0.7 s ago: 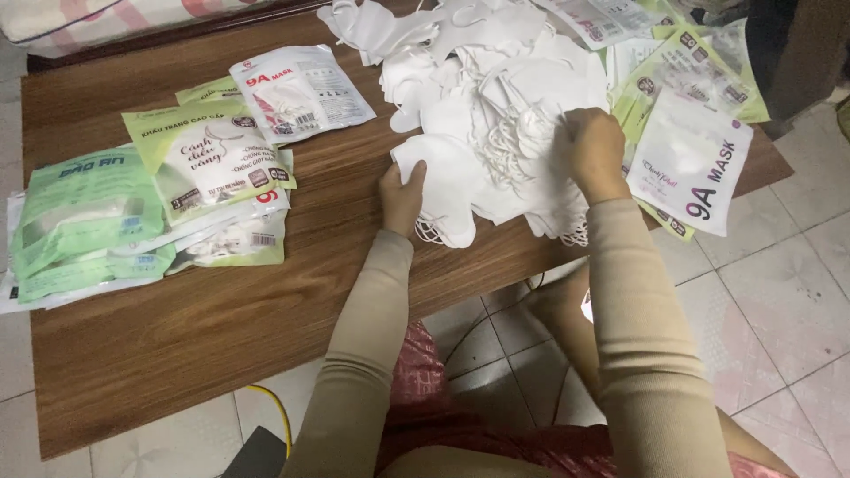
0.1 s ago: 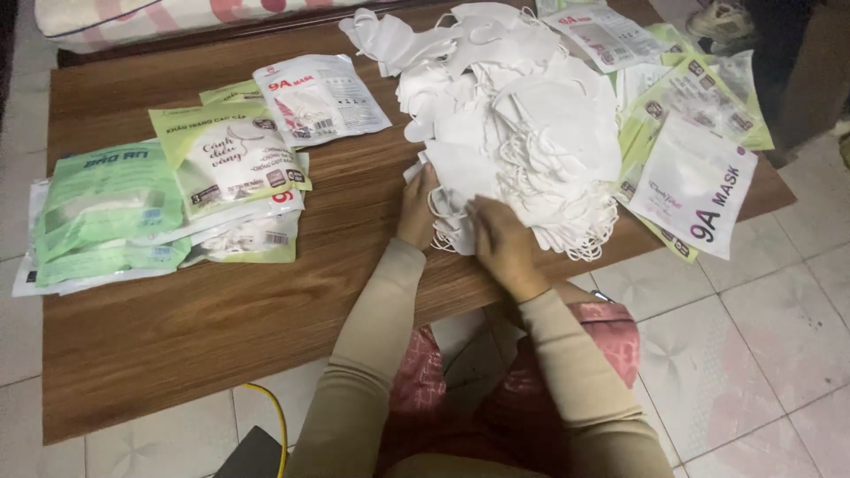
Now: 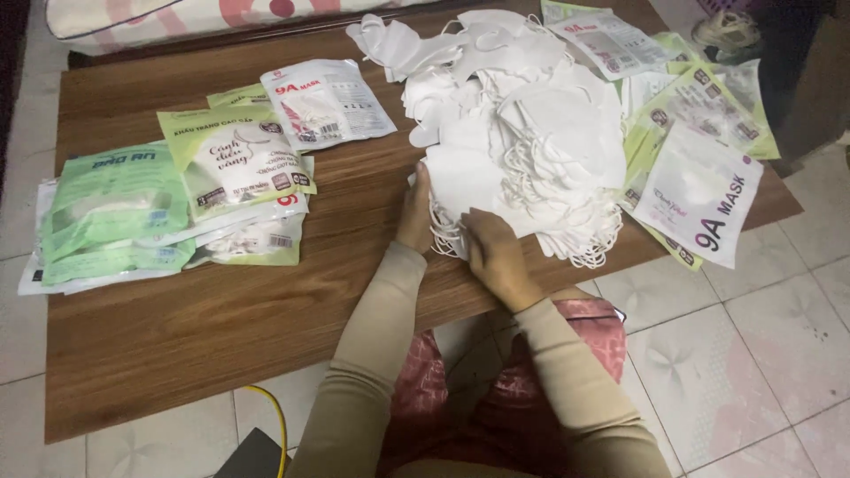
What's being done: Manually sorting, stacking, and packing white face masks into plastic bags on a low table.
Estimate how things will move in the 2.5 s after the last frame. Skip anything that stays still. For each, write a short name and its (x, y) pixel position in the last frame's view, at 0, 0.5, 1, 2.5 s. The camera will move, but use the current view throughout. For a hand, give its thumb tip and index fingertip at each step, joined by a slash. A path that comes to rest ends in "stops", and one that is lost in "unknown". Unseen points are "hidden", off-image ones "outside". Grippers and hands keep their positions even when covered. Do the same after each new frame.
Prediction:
small stack of white face masks: (458, 197) (469, 213) (465, 208) (464, 196)
white face mask: (465, 183) (476, 209) hidden hidden
white face mask: hidden hidden (536, 199) (478, 191)
left hand: (417, 165)/(436, 162) (449, 190)/(457, 188) (433, 176)/(438, 172) (455, 185)/(451, 175)
right hand: (467, 232)/(462, 220) (516, 203)/(519, 190) (584, 200)/(584, 194) (470, 234)/(469, 223)

